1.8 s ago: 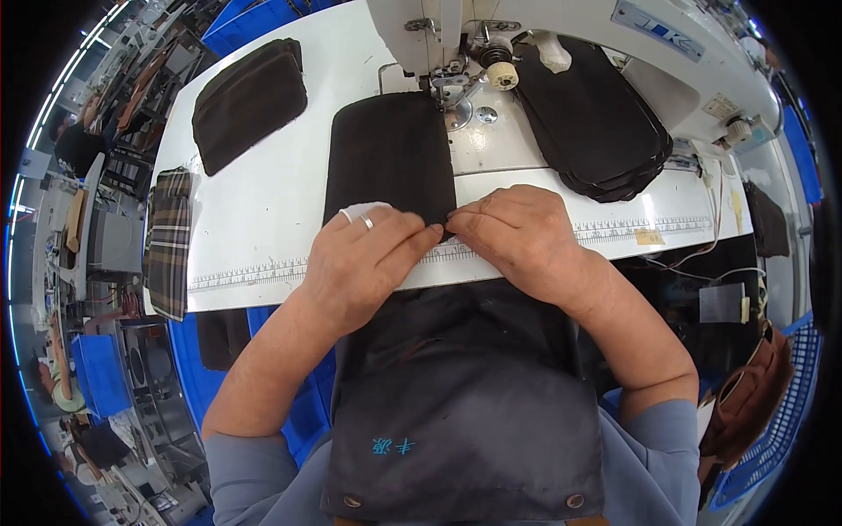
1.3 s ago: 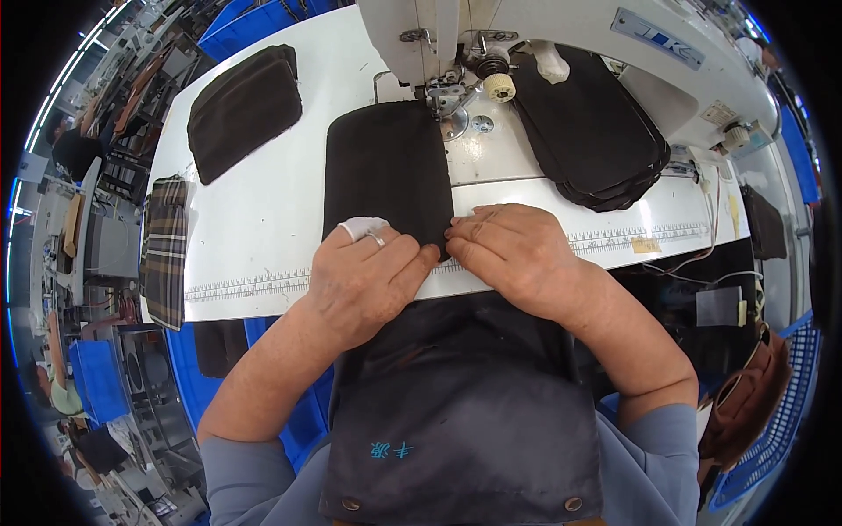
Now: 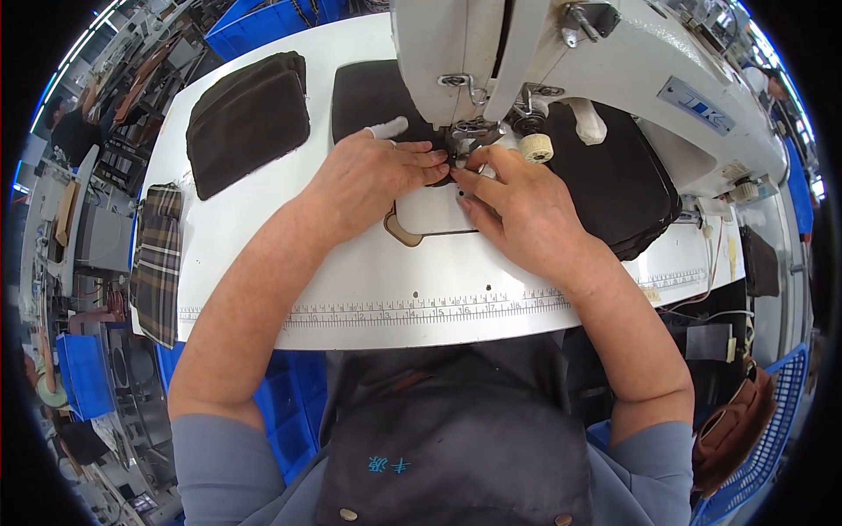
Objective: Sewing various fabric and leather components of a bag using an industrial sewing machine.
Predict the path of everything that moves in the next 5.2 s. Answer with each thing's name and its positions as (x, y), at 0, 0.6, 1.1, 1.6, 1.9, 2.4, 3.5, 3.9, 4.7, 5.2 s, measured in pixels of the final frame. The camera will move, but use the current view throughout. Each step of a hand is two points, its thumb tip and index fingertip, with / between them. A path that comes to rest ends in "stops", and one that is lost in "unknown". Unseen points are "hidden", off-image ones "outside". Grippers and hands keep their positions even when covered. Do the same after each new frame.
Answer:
plaid bag panel with dark lining: (383, 121) (361, 184) (364, 194) (367, 194) (366, 192) (368, 192) (356, 148) (394, 227) stops
left hand: (406, 176)/(437, 168) (440, 209)/(434, 171) (434, 260)/(445, 218) (428, 254)/(438, 242) (424, 254)/(424, 245) (423, 247)/(434, 224) (395, 174)/(440, 153) (440, 198)/(430, 177) (445, 209)/(437, 162) (423, 304)/(452, 284)
right hand: (470, 203)/(463, 179) (472, 206)/(467, 178) (470, 272)/(464, 250) (478, 268)/(475, 249) (463, 256)/(460, 233) (464, 242)/(469, 236) (467, 209)/(464, 173) (472, 209)/(469, 173) (476, 266)/(476, 246) (470, 342)/(464, 315)

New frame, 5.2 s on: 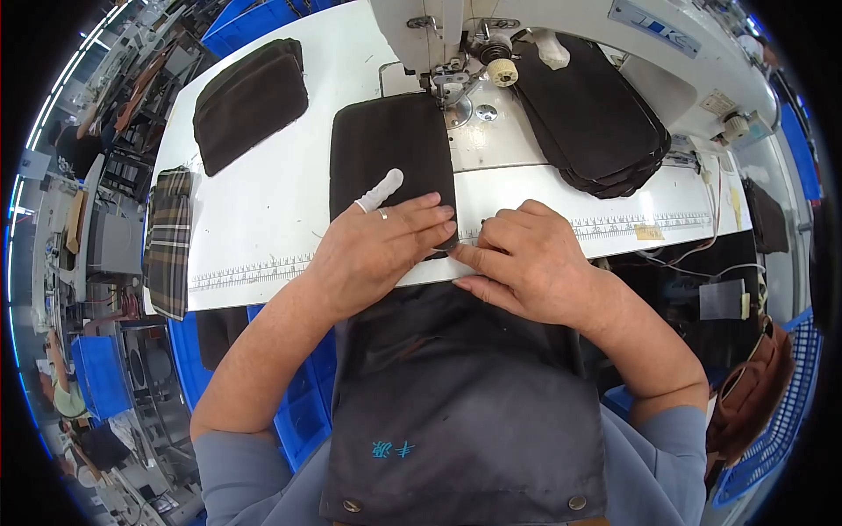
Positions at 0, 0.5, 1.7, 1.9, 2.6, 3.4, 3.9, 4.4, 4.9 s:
plaid bag panel with dark lining: (392, 175) (391, 174) (384, 98) (381, 85) (354, 137) (365, 152) (364, 136) (364, 125) (359, 120)
left hand: (422, 252)/(448, 228) (430, 268)/(441, 249) (419, 167)/(436, 150) (417, 143)/(432, 128) (431, 144)/(434, 126) (425, 190)/(440, 162) (417, 166)/(437, 138) (416, 163)/(436, 146) (411, 157)/(435, 140)
right hand: (471, 287)/(462, 256) (480, 282)/(468, 256) (471, 164)/(465, 152) (465, 155)/(457, 135) (462, 150)/(456, 124) (466, 190)/(466, 181) (463, 175)/(461, 164) (469, 173)/(467, 163) (468, 167)/(458, 144)

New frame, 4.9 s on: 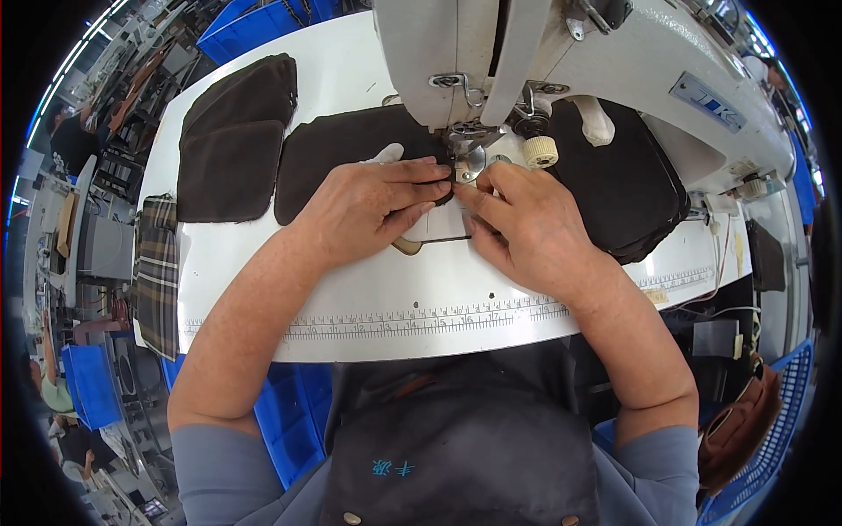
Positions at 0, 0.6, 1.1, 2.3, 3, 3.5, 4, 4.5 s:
plaid bag panel with dark lining: (360, 162) (353, 182) (381, 210) (369, 306) (375, 307) (364, 291) (268, 328) (307, 343)
metal thread snips: (697, 216) (697, 216) (697, 216) (697, 216) (697, 216) (673, 196) (710, 223) (394, 293)
left hand: (416, 205)/(443, 187) (434, 183)/(439, 156) (433, 171)/(428, 153) (373, 305)/(355, 261) (427, 349)/(428, 276) (362, 328)/(359, 312) (251, 294)/(233, 282) (296, 322)/(300, 268)
right hand: (477, 222)/(469, 197) (474, 221)/(467, 186) (476, 219)/(469, 183) (460, 342)/(440, 284) (697, 208)/(697, 231) (675, 204)/(679, 190) (709, 233)/(710, 232) (394, 317)/(391, 290)

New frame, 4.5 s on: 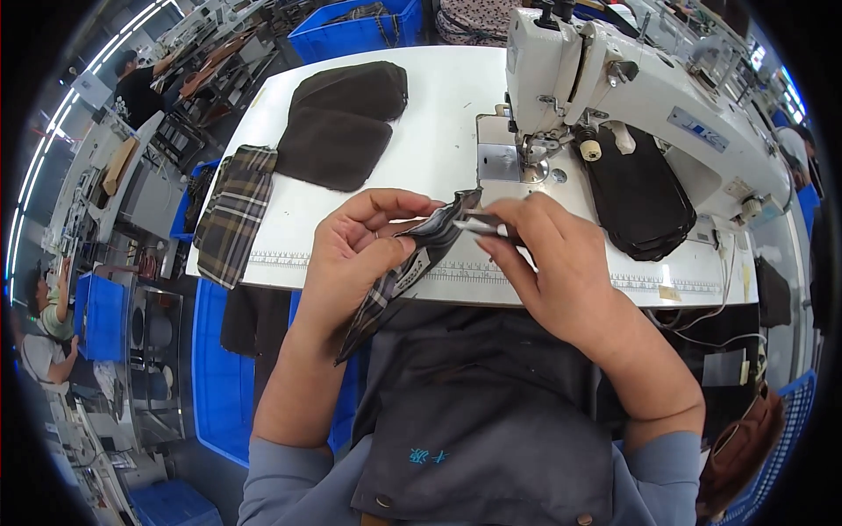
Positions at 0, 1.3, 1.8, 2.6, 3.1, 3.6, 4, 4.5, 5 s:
plaid bag panel with dark lining: (408, 263) (455, 236) (453, 287) (474, 280) (473, 294) (469, 298) (461, 299) (454, 312) (437, 303)
metal thread snips: (489, 227) (527, 264) (500, 281) (539, 258) (532, 259) (530, 269) (505, 282) (498, 295) (503, 280)
left hand: (405, 243)/(420, 201) (471, 243)/(482, 211) (478, 247)/(470, 239) (472, 234)/(481, 219) (462, 253)/(475, 240) (461, 270)/(469, 254) (462, 276)/(470, 255) (463, 290)/(458, 274) (458, 267)/(462, 258)
right hand: (485, 247)/(491, 220) (476, 266)/(470, 258) (480, 289)/(485, 275) (496, 250)/(491, 241) (488, 265)/(481, 257) (486, 282)/(478, 270) (488, 288)/(485, 270) (489, 297)/(483, 274) (483, 291)/(483, 263)

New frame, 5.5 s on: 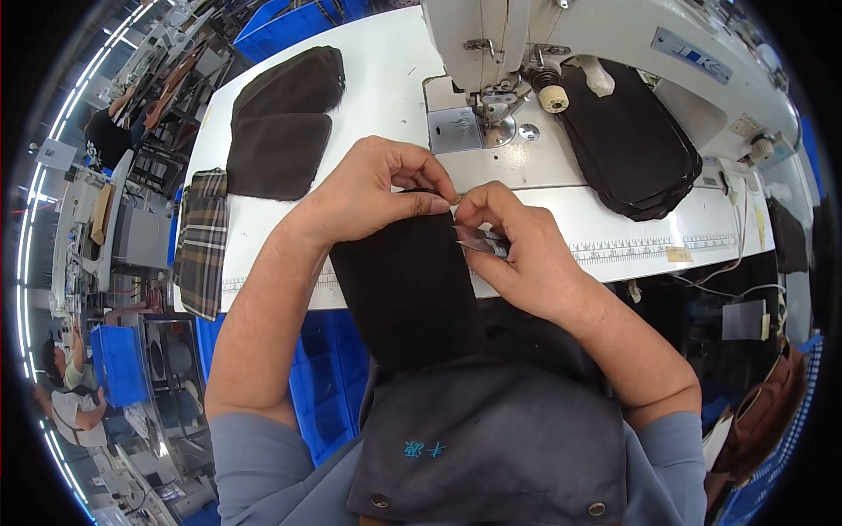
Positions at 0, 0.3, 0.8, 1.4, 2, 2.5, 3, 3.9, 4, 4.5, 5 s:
plaid bag panel with dark lining: (405, 283) (411, 262) (427, 251) (427, 208) (427, 202) (439, 200) (437, 200) (437, 177) (437, 171) (434, 130) (422, 140)
metal thread snips: (483, 241) (492, 242) (499, 240) (495, 195) (500, 217) (499, 242) (498, 242) (503, 246) (501, 237) (490, 193) (498, 202)
left hand: (442, 207)/(446, 197) (463, 189)/(469, 172) (465, 205)/(473, 178) (463, 169)/(477, 136) (460, 160)/(475, 131) (450, 176)/(469, 154) (464, 184)/(480, 146) (469, 193)/(482, 152) (469, 187)/(480, 146) (467, 141)/(464, 114) (471, 160)/(463, 120)
right hand: (465, 251)/(467, 223) (498, 230)/(483, 209) (506, 218)/(491, 196) (510, 180)/(494, 158) (507, 196)/(492, 173) (506, 217)/(495, 199) (513, 220)/(500, 205) (510, 218)/(512, 211) (508, 211)/(512, 205) (509, 179)/(491, 162) (501, 194)/(486, 179)

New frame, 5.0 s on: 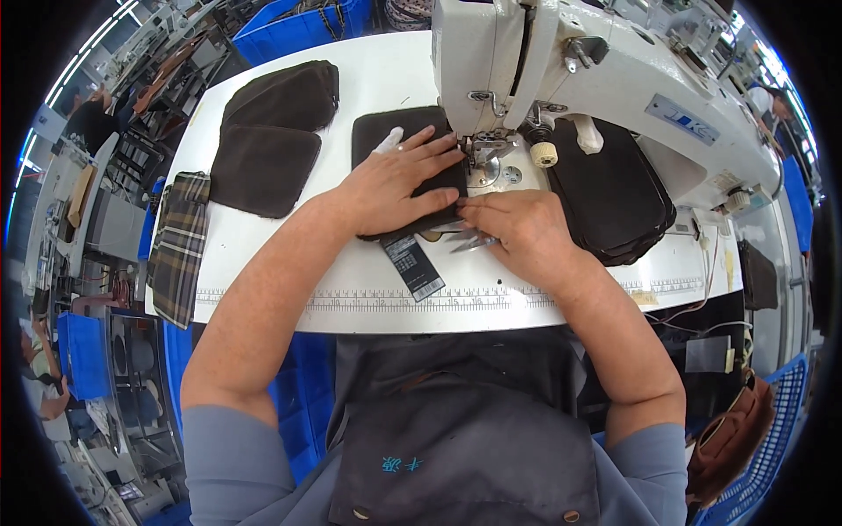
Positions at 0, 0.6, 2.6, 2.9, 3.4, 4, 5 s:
plaid bag panel with dark lining: (408, 171) (361, 255) (337, 268) (352, 283) (370, 298) (378, 305) (417, 319)
metal thread snips: (475, 239) (572, 248) (510, 247) (514, 247) (520, 249) (513, 258) (474, 270)
left hand: (454, 197)/(449, 154) (349, 331)/(398, 284) (211, 230)/(258, 221) (245, 244)/(277, 224) (327, 276)/(322, 247) (333, 276)/(323, 270) (390, 281)/(395, 269)
right hand: (479, 232)/(466, 217) (543, 244)/(544, 241) (454, 250)/(456, 247) (454, 251)/(452, 236) (459, 253)/(457, 243) (454, 263)/(453, 246) (433, 282)/(430, 262)

